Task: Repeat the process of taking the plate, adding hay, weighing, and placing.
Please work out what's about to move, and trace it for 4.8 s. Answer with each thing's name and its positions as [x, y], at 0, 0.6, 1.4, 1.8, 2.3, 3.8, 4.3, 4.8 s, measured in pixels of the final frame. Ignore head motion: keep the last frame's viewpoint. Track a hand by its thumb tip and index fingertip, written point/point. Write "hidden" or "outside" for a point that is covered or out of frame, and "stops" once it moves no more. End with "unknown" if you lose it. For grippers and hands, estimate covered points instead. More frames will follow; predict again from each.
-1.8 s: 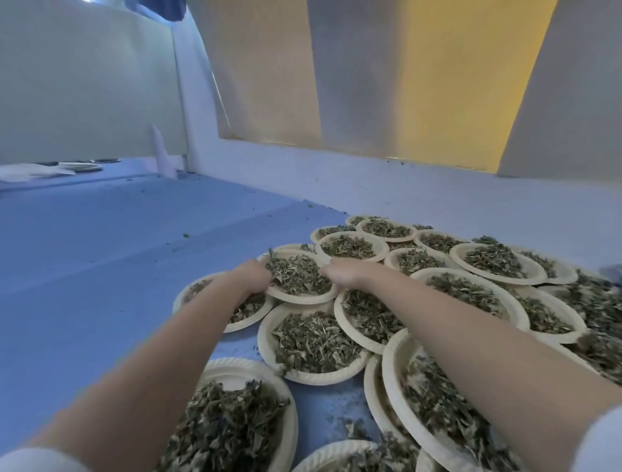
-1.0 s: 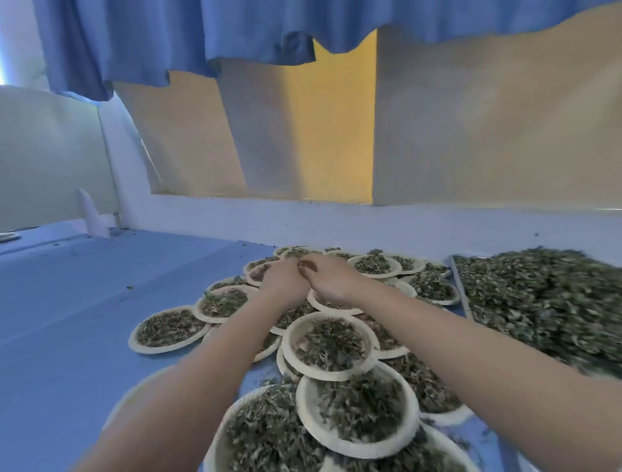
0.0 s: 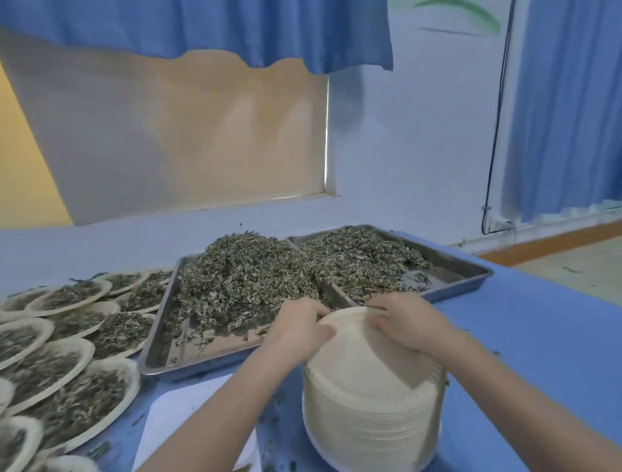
beige paper plate: [374, 354] [371, 333] [241, 303] [191, 386] [202, 410] [213, 408] stops
handful of dried hay: hidden hidden hidden hidden hidden hidden [234, 305] [223, 317]
left hand: [331, 325]/[334, 317] [330, 294]/[325, 287] [186, 295]/[191, 282] [122, 391]/[135, 363] [148, 400]/[124, 382] [205, 290]/[200, 276] [197, 322]/[207, 305] [209, 302]/[223, 285]
right hand: [369, 312]/[370, 316] [378, 285]/[392, 302] [293, 279]/[274, 270] [239, 351]/[242, 325] [237, 367]/[248, 345] [213, 289]/[237, 276] [261, 292]/[276, 283] [218, 287]/[215, 297]

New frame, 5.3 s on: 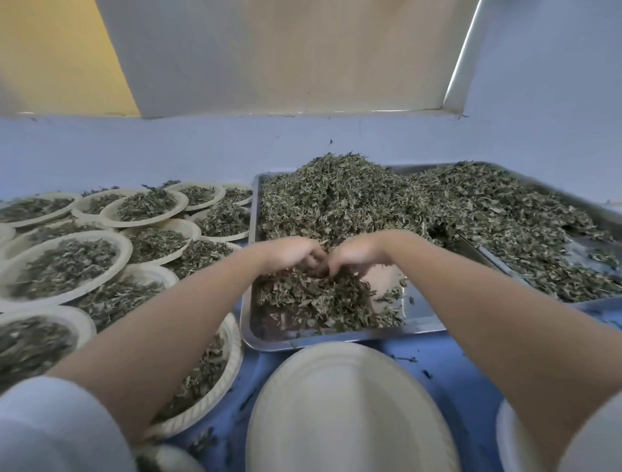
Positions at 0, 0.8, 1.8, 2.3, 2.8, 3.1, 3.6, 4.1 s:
handful of dried hay: [326, 290] [319, 242] [353, 455] stops
pinch of dried hay: hidden hidden hidden hidden hidden [304, 314] [293, 304] [327, 386]
left hand: [319, 254]/[328, 264] [317, 285]/[305, 202] [325, 432]/[325, 317] [304, 365]/[291, 311] [266, 388]/[266, 343] [239, 372]/[255, 359] [225, 355]/[232, 348] [236, 363]/[245, 367]
right hand: [329, 274]/[319, 262] [327, 267]/[314, 237] [349, 387]/[346, 312] [435, 379]/[397, 314] [383, 334]/[367, 306] [277, 314]/[294, 278] [285, 302]/[278, 292] [334, 387]/[312, 341]

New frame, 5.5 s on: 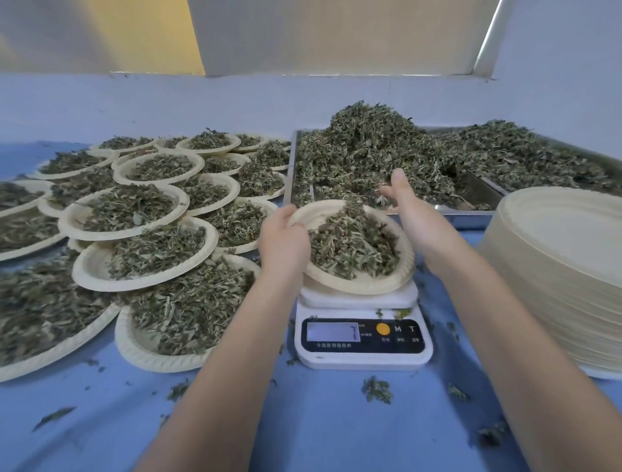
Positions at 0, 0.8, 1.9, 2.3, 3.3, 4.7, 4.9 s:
beige paper plate: [352, 246] [134, 181] [128, 149] [127, 142] [133, 144] stops
beige paper plate: [571, 236] [571, 236] [571, 236] [571, 236] [571, 236] [379, 204] [351, 243]
handful of dried hay: [350, 244] [132, 177] [127, 146] [125, 140] [133, 141] stops
left hand: [294, 227]/[294, 200] [16, 174]/[28, 147] unknown
right hand: [394, 166]/[380, 185] [154, 114]/[147, 110] unknown

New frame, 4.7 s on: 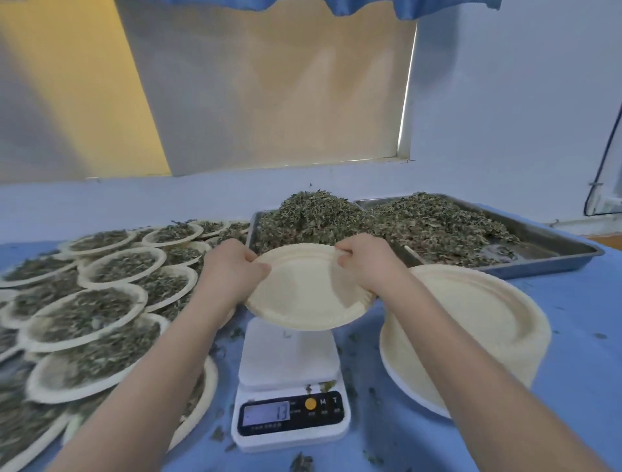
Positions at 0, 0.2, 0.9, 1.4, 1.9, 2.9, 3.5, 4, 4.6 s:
beige paper plate: [309, 286] [290, 321] [289, 341] [295, 340] stops
handful of dried hay: hidden hidden hidden hidden hidden [303, 270] [299, 284] [281, 259] [277, 252]
left hand: [265, 265]/[260, 268] [248, 299]/[244, 304] [245, 298]/[238, 295] [235, 295]/[229, 288] [249, 280]/[243, 268] [271, 270]/[276, 249] [276, 286]/[284, 261] [277, 276]/[278, 254] [270, 277]/[280, 263]
right hand: [350, 254]/[343, 265] [327, 286]/[321, 286] [316, 278]/[322, 272] [325, 278]/[322, 275] [316, 270]/[316, 261] [330, 254]/[334, 259] [317, 277]/[297, 264] [285, 277]/[277, 264] [287, 275]/[275, 265]

